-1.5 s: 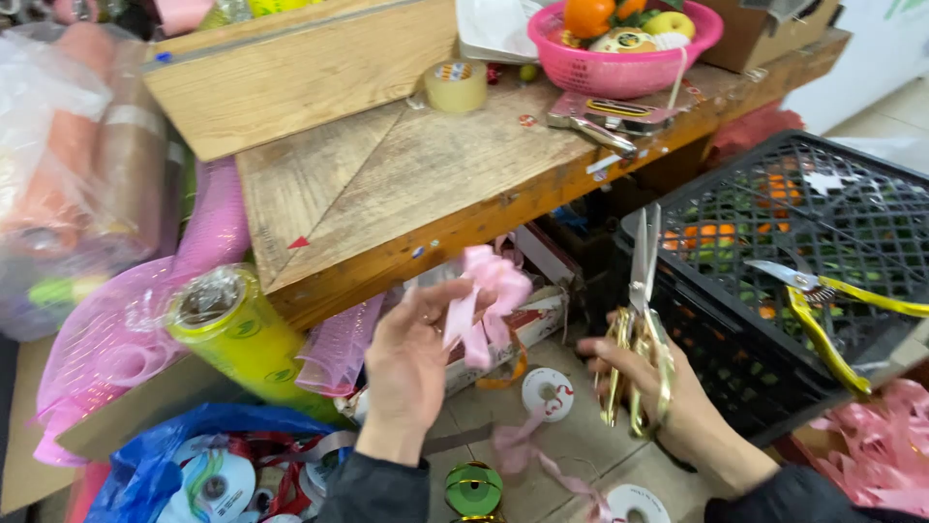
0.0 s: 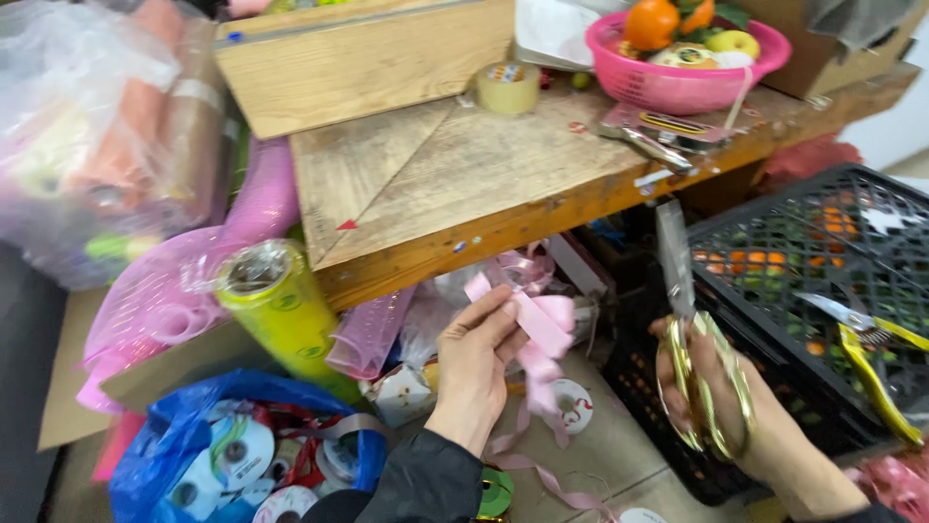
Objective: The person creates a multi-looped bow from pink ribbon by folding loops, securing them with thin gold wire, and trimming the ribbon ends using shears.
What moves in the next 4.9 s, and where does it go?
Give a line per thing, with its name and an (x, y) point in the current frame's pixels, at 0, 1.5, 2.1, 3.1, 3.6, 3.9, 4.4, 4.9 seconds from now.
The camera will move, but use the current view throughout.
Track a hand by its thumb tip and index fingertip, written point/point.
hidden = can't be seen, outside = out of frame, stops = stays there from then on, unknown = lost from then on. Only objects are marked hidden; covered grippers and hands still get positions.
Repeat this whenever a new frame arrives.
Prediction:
pink ribbon bow: (537, 328) (508, 303) (509, 303) (533, 333) (525, 348) (526, 347) (519, 339) (525, 346)
gold-handled shears: (691, 337) (595, 407) (594, 408) (646, 425) (633, 429) (627, 427) stops
left hand: (510, 306)/(504, 290) (490, 301)/(482, 288) (495, 301)/(486, 290) (514, 315)/(514, 303) (517, 321)/(520, 313) (514, 318)/(517, 310) (509, 313)/(510, 305) (520, 318)/(520, 310)
right hand: (706, 360)/(653, 334) (591, 423)/(580, 422) (593, 427)/(583, 422) (659, 446)/(607, 422) (636, 450)/(596, 421) (633, 443)/(602, 436) (626, 442)/(616, 443) (628, 441)/(610, 438)

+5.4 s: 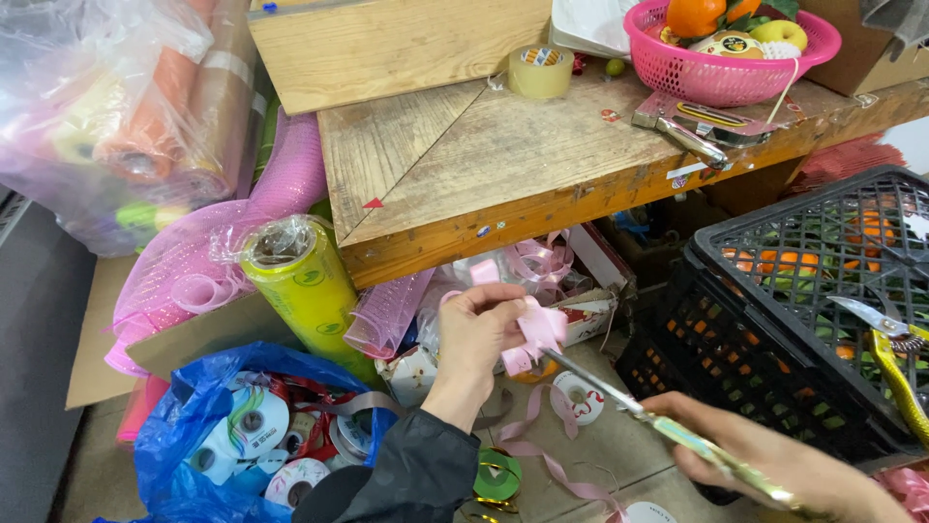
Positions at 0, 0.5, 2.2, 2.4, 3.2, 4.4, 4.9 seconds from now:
pink ribbon bow: (534, 331) (847, 361) hidden hidden hidden hidden hidden
gold-handled shears: (656, 423) hidden hidden hidden outside stops
long pink ribbon for a bow: (534, 449) hidden (526, 460) outside (644, 424) (533, 290) (475, 295)
left hand: (517, 304)/(519, 293) outside unknown
right hand: (685, 446)/(641, 421) (629, 448)/(679, 449) (518, 491)/(514, 468) (524, 471)/(514, 467) (672, 390)/(668, 328) (671, 284)/(656, 258) (560, 173)/(566, 172)

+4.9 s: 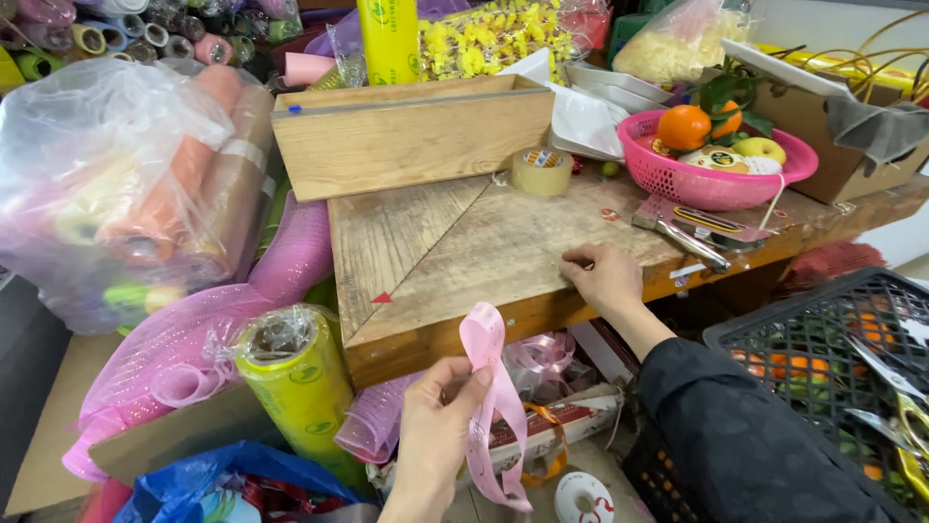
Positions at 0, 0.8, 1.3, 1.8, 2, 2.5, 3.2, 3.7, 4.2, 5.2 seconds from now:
long pink ribbon for a bow: (491, 381) (569, 422) (610, 449) (616, 454) (613, 454) (608, 454) (609, 455) (613, 455) (627, 467) (875, 423)
thin gold wire: hidden (621, 459) (636, 455) (625, 459) (622, 457) (630, 454) (636, 452) (582, 428) hidden hidden
left hand: (491, 373)/(496, 372) (575, 412)/(572, 417) (617, 443)/(613, 445) (607, 450)/(615, 460) (608, 454)/(618, 458) (612, 445)/(609, 438) (605, 450)/(595, 417) (611, 455)/(592, 416) (628, 463)/(592, 404) outside/(594, 521)
right hand: (559, 264)/(564, 262) (642, 431)/(630, 437) (662, 462)/(654, 469) (641, 470)/(635, 467) (636, 470)/(627, 466) (653, 457)/(638, 460) (658, 457)/(642, 456) (652, 458)/(639, 460) (645, 458)/(605, 432) (870, 407)/(845, 392)

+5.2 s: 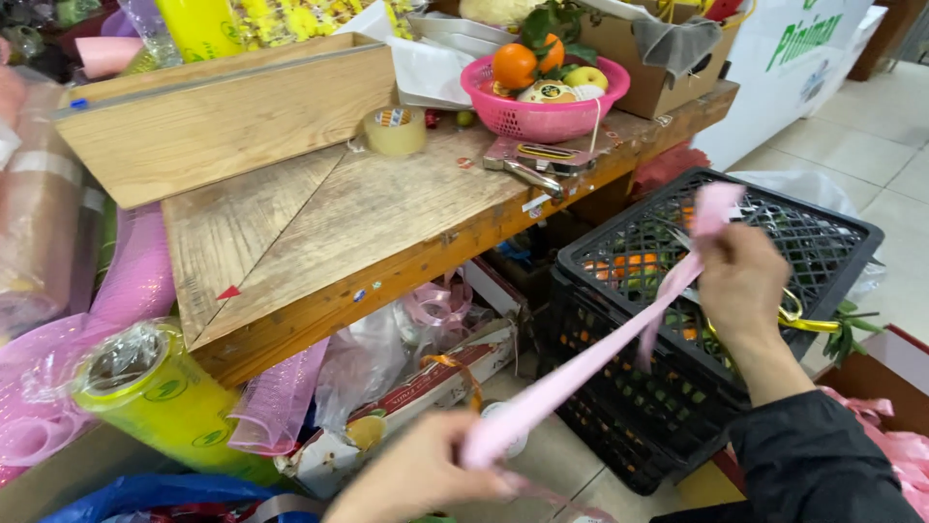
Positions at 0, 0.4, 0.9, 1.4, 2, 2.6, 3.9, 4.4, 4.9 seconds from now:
long pink ribbon for a bow: (675, 283) (516, 482) (512, 475) (511, 394) (510, 389) (503, 384) (529, 389) (551, 387) (575, 384)
left hand: (480, 456)/(474, 425) (455, 384)/(427, 332) (520, 393)/(552, 421) (465, 369)/(472, 357) (486, 398)/(483, 359) (483, 400)/(486, 357) (473, 423)/(466, 356) unknown
right hand: (685, 274)/(670, 267) (535, 505)/(532, 490) (497, 519)/(509, 511) (529, 374)/(522, 383) (520, 367)/(514, 375) (509, 384)/(516, 386) (491, 412)/(490, 402) unknown

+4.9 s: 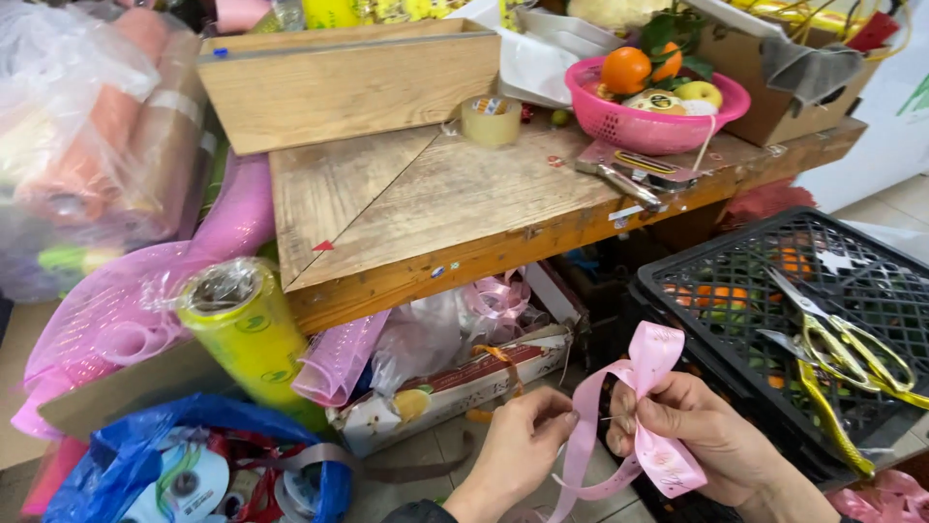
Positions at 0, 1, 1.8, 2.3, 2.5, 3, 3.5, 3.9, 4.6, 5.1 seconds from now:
long pink ribbon for a bow: (644, 410) (598, 390) (605, 396) (603, 404) (603, 410) (681, 352) (577, 499) (573, 494) (600, 405) (599, 402)
left hand: (573, 414)/(577, 417) (573, 419)/(584, 375) (581, 415)/(581, 370) (595, 426)/(594, 374) (598, 426)/(604, 381) (585, 433)/(559, 350) (529, 372)/(510, 319) (600, 428)/(604, 466) (549, 378)/(536, 367) (567, 412)/(567, 347)
right hand: (642, 408)/(628, 415) (600, 398)/(598, 399) (604, 391)/(590, 386) (593, 404)/(582, 389) (589, 413)/(582, 410) (686, 329)/(687, 331) (610, 497)/(582, 519) (583, 516)/(578, 509) (608, 395)/(591, 393) (601, 394)/(588, 392)

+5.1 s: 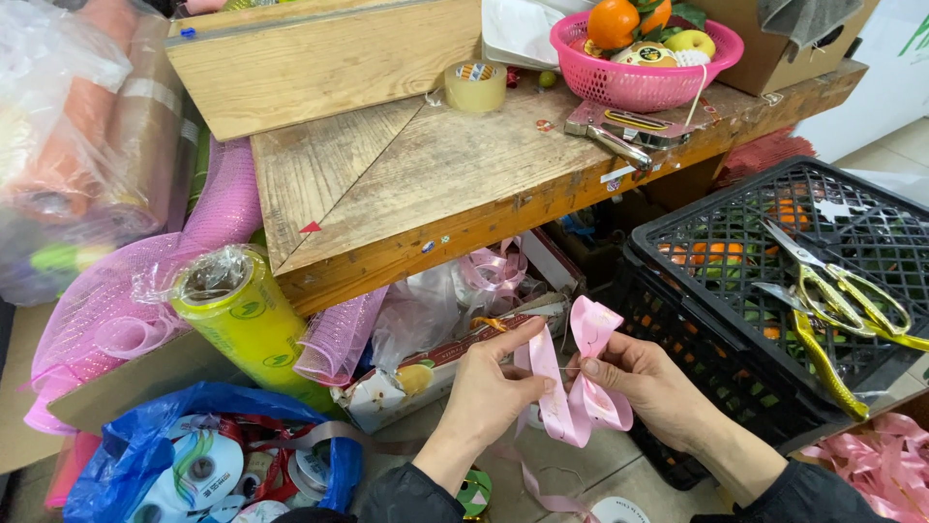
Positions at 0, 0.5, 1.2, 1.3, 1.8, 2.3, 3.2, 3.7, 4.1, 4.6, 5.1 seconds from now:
long pink ribbon for a bow: (581, 372) (576, 374) (585, 372) (585, 373) (602, 363) (608, 368) (580, 364) (587, 361) (588, 370) (600, 353) (584, 422)
left hand: (547, 386)/(546, 320) (547, 385)/(552, 323) (573, 391)/(565, 323) (576, 396)/(572, 319) (545, 365)/(537, 300) (555, 365)/(539, 345) (556, 382)/(564, 348) (552, 382)/(560, 338) (567, 390)/(575, 344) (570, 398)/(536, 314) (480, 319)/(485, 254)
right hand: (584, 364)/(572, 362) (568, 372)/(572, 377) (581, 366)/(567, 360) (578, 370)/(564, 358) (600, 357)/(590, 353) (603, 368)/(592, 372) (577, 367)/(581, 369) (585, 361)/(574, 349) (575, 373)/(564, 362) (597, 336)/(589, 329) (622, 478)/(593, 486)

